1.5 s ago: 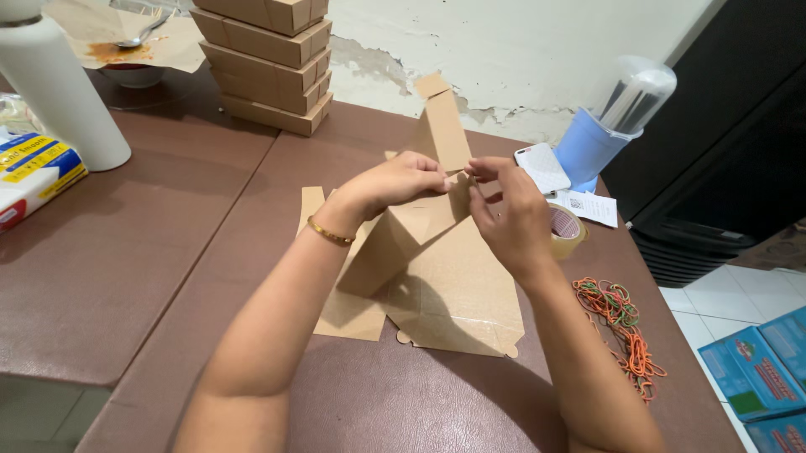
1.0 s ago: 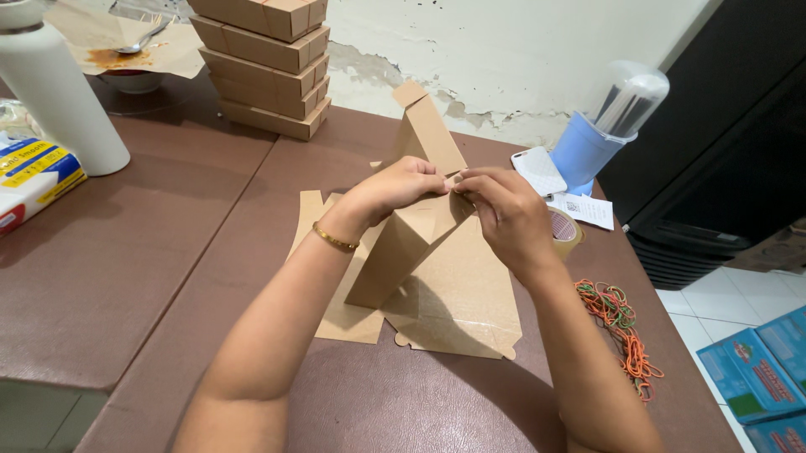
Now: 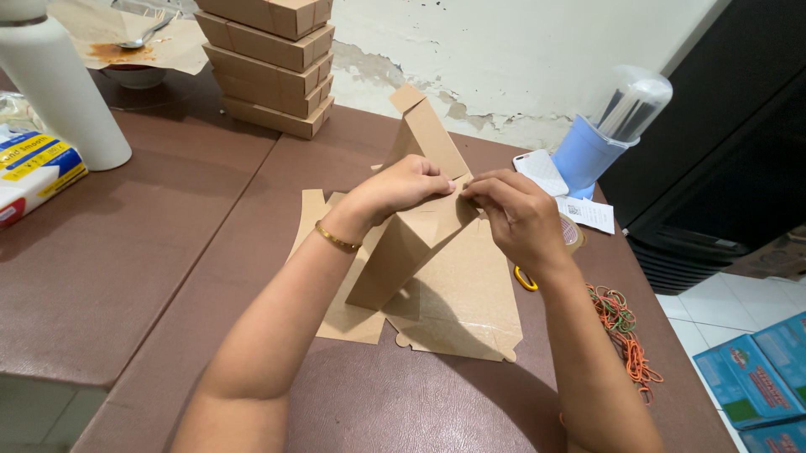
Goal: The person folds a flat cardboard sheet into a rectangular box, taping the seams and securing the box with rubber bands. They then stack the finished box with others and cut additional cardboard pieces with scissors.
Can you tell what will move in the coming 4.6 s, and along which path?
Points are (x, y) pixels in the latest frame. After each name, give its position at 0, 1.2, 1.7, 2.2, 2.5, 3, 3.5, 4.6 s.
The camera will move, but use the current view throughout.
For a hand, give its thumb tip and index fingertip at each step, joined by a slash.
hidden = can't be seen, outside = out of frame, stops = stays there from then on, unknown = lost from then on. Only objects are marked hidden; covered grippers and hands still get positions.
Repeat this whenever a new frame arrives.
brown cardboard clamshell box: (416, 211) (418, 213) (420, 217) (418, 186) (437, 199) (449, 229) (424, 220) (411, 225)
left hand: (451, 185)/(446, 201) (455, 186)/(456, 188) (459, 193)/(463, 189) (458, 201)/(471, 186) (468, 227)/(491, 215) (506, 285)/(494, 273) (482, 138)/(461, 144) (486, 174)/(483, 159)
right hand: (479, 195)/(471, 190) (483, 208)/(470, 191) (480, 202)/(486, 192) (481, 202)/(494, 171) (483, 203)/(494, 165) (493, 195)/(525, 177) (475, 194)/(497, 152) (492, 183)/(499, 165)

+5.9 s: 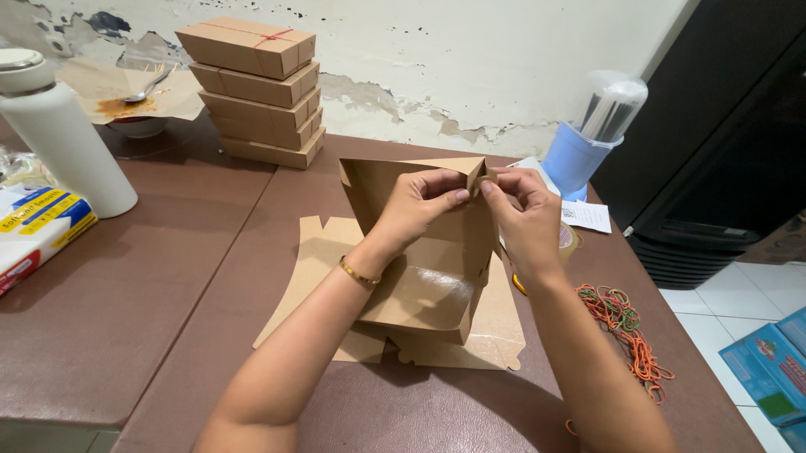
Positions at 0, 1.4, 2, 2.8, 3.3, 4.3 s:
brown cardboard clamshell box: (424, 247) (406, 241) (402, 243) (436, 201) (432, 197) (389, 199)
left hand: (462, 194)/(471, 182) (454, 180)/(458, 174) (460, 186)/(462, 180) (503, 256)/(516, 248) (512, 240)/(511, 226) (458, 179)/(454, 194)
right hand: (487, 184)/(483, 184) (475, 189)/(471, 182) (483, 189)/(478, 183) (505, 182)/(519, 149) (534, 191)/(540, 145) (463, 225)/(478, 180)

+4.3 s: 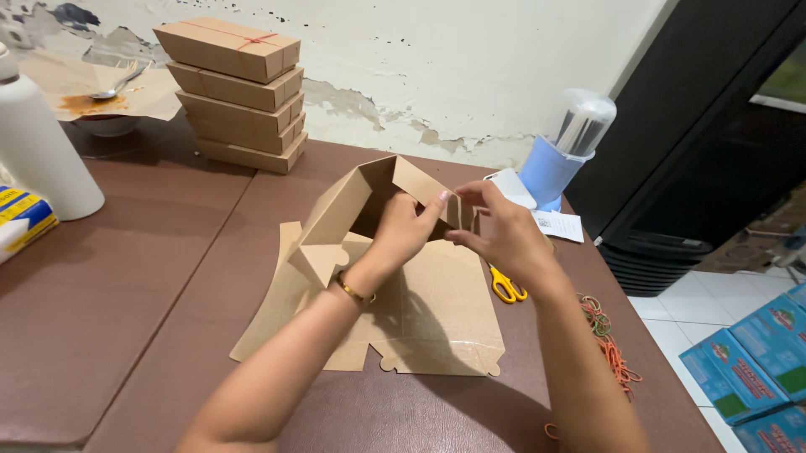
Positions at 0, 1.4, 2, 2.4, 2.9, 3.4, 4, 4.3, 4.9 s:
left hand: (445, 194)/(440, 209) (458, 236)/(462, 227) (455, 238)/(465, 228) (457, 237)/(465, 228) (448, 236)/(453, 231) (449, 230)/(456, 231) (447, 228)/(453, 231) (443, 228)/(452, 227) (440, 222)/(449, 221)
right hand: (450, 239)/(464, 195) (475, 218)/(479, 213) (472, 224)/(471, 217) (470, 229)/(472, 219) (460, 232)/(462, 231) (464, 231)/(462, 232) (462, 230)/(461, 223) stops

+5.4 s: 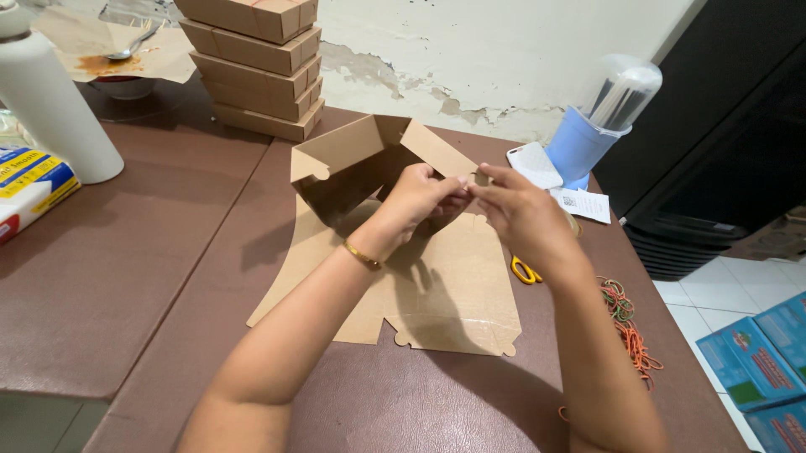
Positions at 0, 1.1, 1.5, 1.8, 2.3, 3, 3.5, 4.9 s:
brown cardboard clamshell box: (382, 171) (437, 210) (435, 219) (421, 224) (411, 213) (429, 196) (431, 188) (427, 185)
left hand: (465, 181)/(464, 188) (479, 286)/(466, 273) (464, 224)/(447, 218) (465, 191)/(446, 180) (449, 176)/(450, 153) (458, 161)/(462, 142) (464, 163)/(464, 143) (445, 189)/(453, 174)
right hand: (480, 205)/(474, 188) (476, 202)/(485, 195) (470, 229)/(506, 163) (458, 230)/(499, 156) (497, 212)/(486, 186) (488, 195)/(488, 183) (488, 170)/(499, 171) (482, 182)/(508, 129)

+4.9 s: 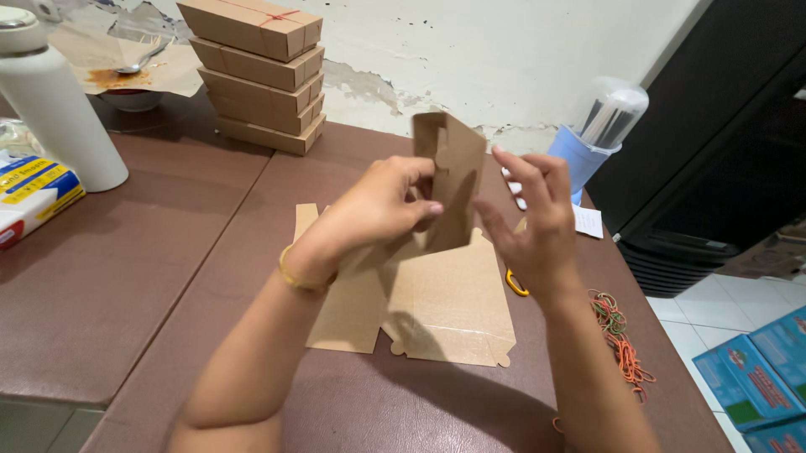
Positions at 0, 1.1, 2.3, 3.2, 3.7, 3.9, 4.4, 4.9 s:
brown cardboard clamshell box: (422, 201) (358, 245) (365, 248) (445, 192) (381, 232) (391, 239) (399, 261) (402, 320)
left hand: (439, 206)/(447, 192) (414, 196)/(397, 211) (422, 201)/(418, 202) (450, 193)/(409, 78) (376, 304)/(305, 189) (376, 330)/(305, 199) (366, 360)/(342, 208) (346, 282)/(352, 273)
right hand: (474, 200)/(498, 151) (446, 215)/(437, 204) (444, 235)/(443, 225) (465, 198)/(458, 182) (408, 235)/(396, 204) (389, 262)/(416, 189) (422, 249)/(421, 217) (409, 294)/(388, 273)

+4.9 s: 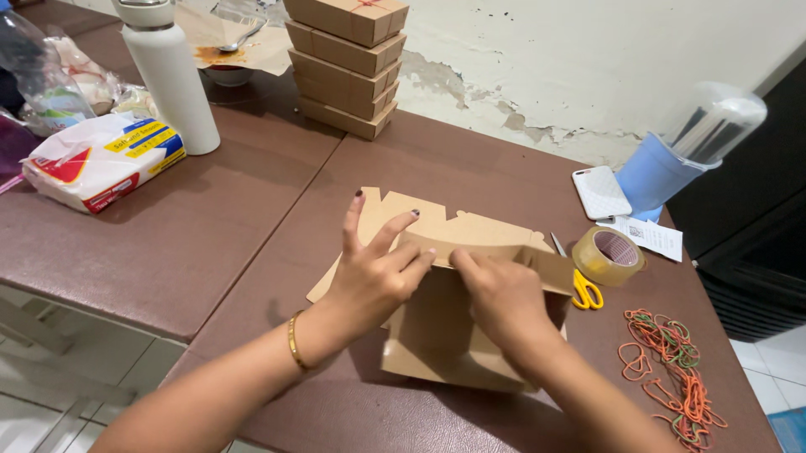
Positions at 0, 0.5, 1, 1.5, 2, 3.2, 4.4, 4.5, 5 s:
brown cardboard clamshell box: (469, 308) (461, 308) (452, 310) (446, 299) (430, 287) (436, 279) (450, 247) (466, 245) (465, 245)
left hand: (421, 262)/(427, 255) (421, 275)/(418, 275) (408, 268)/(410, 270) (390, 259)/(399, 259) (377, 238)/(385, 242) (385, 235)/(380, 237) (395, 235)/(387, 174) (402, 253)/(373, 171) (386, 281)/(377, 244)
right hand: (476, 285)/(459, 261) (459, 271)/(445, 267) (463, 264)/(461, 272) (465, 261)/(471, 264) (477, 260)/(478, 254) (510, 247)/(512, 249) (547, 211)/(539, 209) (557, 211)/(556, 203) (528, 222)/(547, 186)

